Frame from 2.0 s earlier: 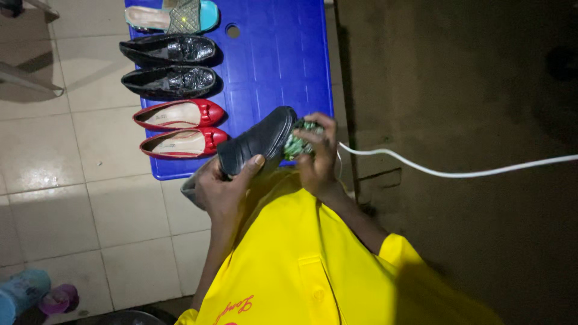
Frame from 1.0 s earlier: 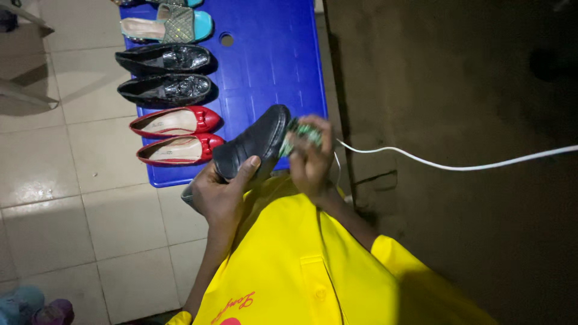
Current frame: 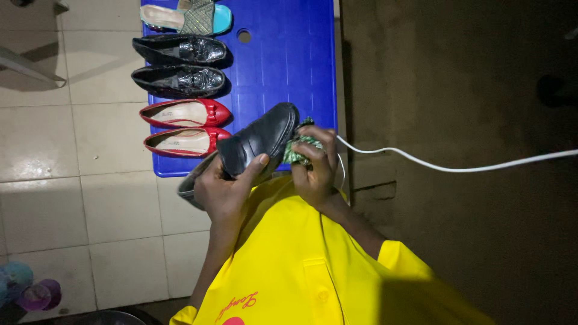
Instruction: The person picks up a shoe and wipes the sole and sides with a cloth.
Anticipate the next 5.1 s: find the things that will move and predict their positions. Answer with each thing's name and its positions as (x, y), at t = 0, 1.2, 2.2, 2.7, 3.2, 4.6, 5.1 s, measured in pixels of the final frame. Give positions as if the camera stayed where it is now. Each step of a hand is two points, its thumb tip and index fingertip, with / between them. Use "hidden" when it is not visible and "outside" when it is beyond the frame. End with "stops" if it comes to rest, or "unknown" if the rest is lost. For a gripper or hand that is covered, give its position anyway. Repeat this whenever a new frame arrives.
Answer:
black leather loafer: (244, 151) (250, 147) (232, 143) (256, 151) (251, 151) (254, 151) (265, 152)
green patterned cloth: (302, 148) (298, 138) (278, 159) (299, 141) (290, 145) (315, 140) (323, 140)
left hand: (262, 157)/(247, 149) (257, 155)/(248, 148) (264, 164)/(237, 153) (257, 163)/(255, 151) (257, 163)/(251, 153) (248, 189)/(233, 157) (262, 190)/(249, 173)
right hand: (303, 149)/(302, 141) (299, 152)/(287, 144) (280, 156)/(276, 144) (290, 147)/(289, 131) (276, 150)/(278, 132) (302, 140)/(316, 123) (310, 146)/(308, 139)

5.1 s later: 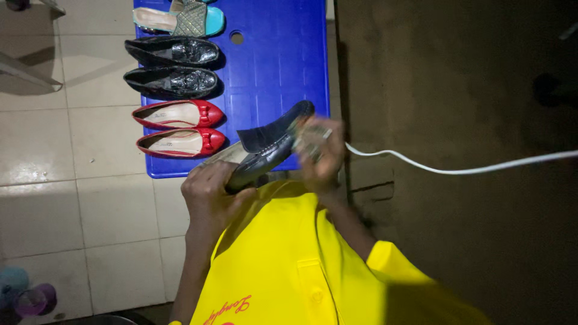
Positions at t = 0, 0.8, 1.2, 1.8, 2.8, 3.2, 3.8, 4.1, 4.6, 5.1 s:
black leather loafer: (254, 150) (259, 136) (272, 136) (272, 146) (250, 141) (248, 141) (246, 142) (242, 146) (239, 138) (234, 144)
green patterned cloth: (312, 138) (301, 148) (319, 129) (317, 130) (281, 132) (281, 147) (291, 138) (283, 150) (265, 163) (274, 151)
left hand: (251, 188)/(238, 171) (269, 176)/(245, 171) (278, 176)/(261, 162) (280, 177)/(257, 178) (256, 172)/(239, 172) (256, 172)/(238, 166) (257, 179)/(242, 171) (254, 182)/(241, 175) (253, 174)/(239, 165) (248, 181)/(232, 163)
right hand: (299, 144)/(297, 137) (293, 158)/(289, 149) (308, 135)/(303, 121) (308, 129)/(308, 116) (269, 132)/(269, 125) (267, 142)/(269, 130) (275, 133)/(274, 132) (265, 144)/(261, 139) (259, 159)/(255, 154) (257, 142)/(255, 137)

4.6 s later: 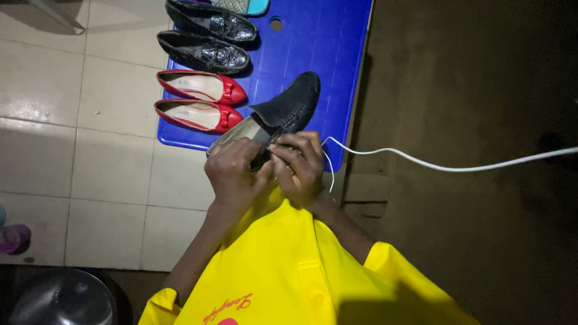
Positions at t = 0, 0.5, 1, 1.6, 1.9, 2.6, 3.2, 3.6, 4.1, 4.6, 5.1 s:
black leather loafer: (267, 124) (260, 128) (270, 122) (266, 115) (274, 114) (266, 108) (262, 124) (258, 130) (259, 129) (257, 134) (261, 142)
green patterned cloth: (287, 153) (298, 143) (284, 147) (271, 153) (291, 134) (296, 127) (276, 159) (291, 132) (275, 155) (285, 139) (292, 152)
left hand: (272, 161)/(262, 150) (264, 168)/(255, 146) (253, 147)/(255, 139) (246, 140)/(252, 130) (260, 137)/(262, 131) (270, 142)/(260, 133) (274, 167)/(259, 155) (249, 143)/(242, 159) (241, 142)/(234, 161) (233, 143)/(229, 168) (230, 157)/(228, 174)
right hand: (282, 148)/(279, 143) (283, 131)/(283, 126) (272, 149)/(271, 142) (265, 150)/(273, 134) (281, 131)/(289, 122) (281, 121)/(283, 114) (258, 159)/(263, 146) (275, 122)/(281, 115) (273, 146)/(279, 133) (279, 139)/(277, 133) (289, 147)/(287, 142)

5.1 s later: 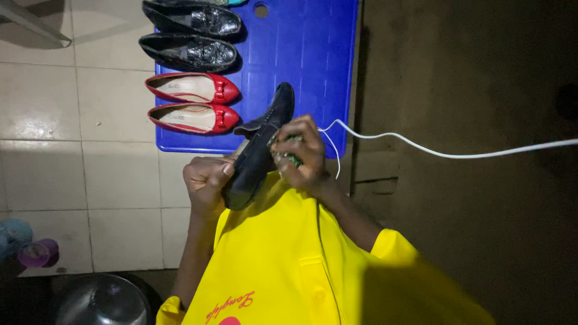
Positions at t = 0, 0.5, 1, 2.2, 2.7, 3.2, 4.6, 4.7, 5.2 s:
black leather loafer: (257, 146) (261, 152) (252, 146) (259, 143) (255, 143) (250, 145) (242, 141) (241, 141) (236, 135)
green patterned cloth: (291, 153) (297, 153) (281, 160) (288, 136) (281, 166) (276, 165) (271, 160) (279, 133) (257, 164)
left hand: (228, 166)/(229, 183) (240, 180)/(225, 200) (253, 176)/(233, 190) (252, 173)/(238, 183) (223, 161)/(220, 181) (221, 162)/(218, 180) (231, 172)/(227, 184) (234, 178)/(228, 190) (229, 164)/(227, 176)
right hand: (287, 148)/(285, 143) (287, 144)/(286, 137) (275, 153)/(271, 147) (275, 137)/(275, 132) (276, 159)/(279, 153) (274, 159)/(272, 152) (264, 155)/(257, 148) (270, 129)/(263, 122) (260, 160)/(255, 151)

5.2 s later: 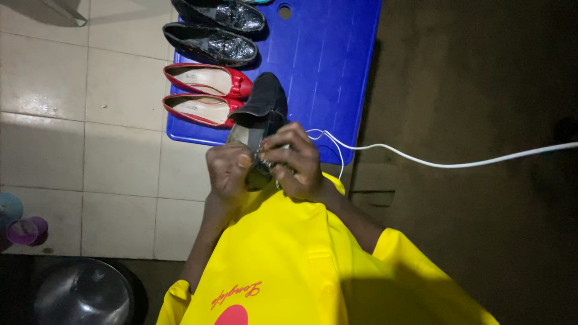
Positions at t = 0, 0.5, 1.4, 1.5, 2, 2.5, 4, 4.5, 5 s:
black leather loafer: (257, 129) (268, 136) (267, 134) (265, 128) (255, 131) (264, 120) (265, 138) (258, 117) (268, 127)
green patterned cloth: (274, 161) (293, 141) (293, 137) (289, 150) (263, 155) (303, 129) (295, 144) (293, 136) (302, 150)
left hand: (249, 157)/(243, 169) (222, 146)/(244, 162) (247, 137)/(253, 155) (247, 130)/(248, 153) (238, 125)/(247, 148) (236, 124)/(287, 120) (236, 126)/(263, 129) (254, 133)/(276, 120) (275, 145)/(268, 140)
right hand: (277, 157)/(273, 147) (288, 142)/(286, 135) (280, 139)/(277, 132) (279, 148)/(277, 141) (267, 156)/(263, 149) (295, 126)/(293, 118) (281, 136)/(284, 131) (287, 121)/(290, 117) (297, 125)/(297, 125)

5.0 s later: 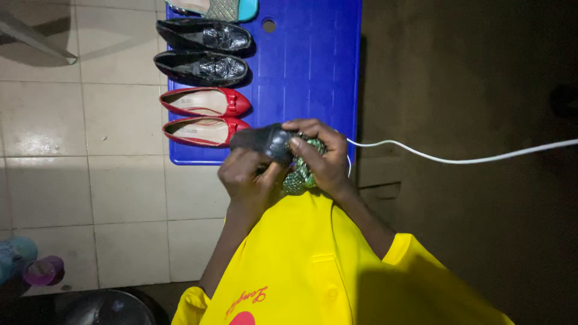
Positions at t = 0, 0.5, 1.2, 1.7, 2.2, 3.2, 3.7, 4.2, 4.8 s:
black leather loafer: (268, 144) (284, 150) (257, 147) (271, 160) (243, 156) (295, 125) (294, 129) (289, 127) (294, 131)
green patterned cloth: (304, 162) (312, 150) (283, 156) (295, 147) (287, 155) (307, 154) (293, 175) (300, 155) (296, 162)
left hand: (277, 160)/(269, 157) (297, 148)/(290, 126) (277, 152)/(251, 119) (292, 166)/(275, 133) (259, 144)/(227, 135) (292, 166)/(272, 136) (289, 175)/(266, 142) (291, 177)/(275, 149) (294, 178)/(270, 147)
right hand: (296, 140)/(297, 139) (303, 135)/(309, 128) (271, 148)/(274, 139) (279, 145)/(277, 137) (270, 165)/(278, 140) (306, 154)/(305, 134) (287, 177)/(286, 165) (293, 159)/(289, 143) (294, 162)/(283, 151)

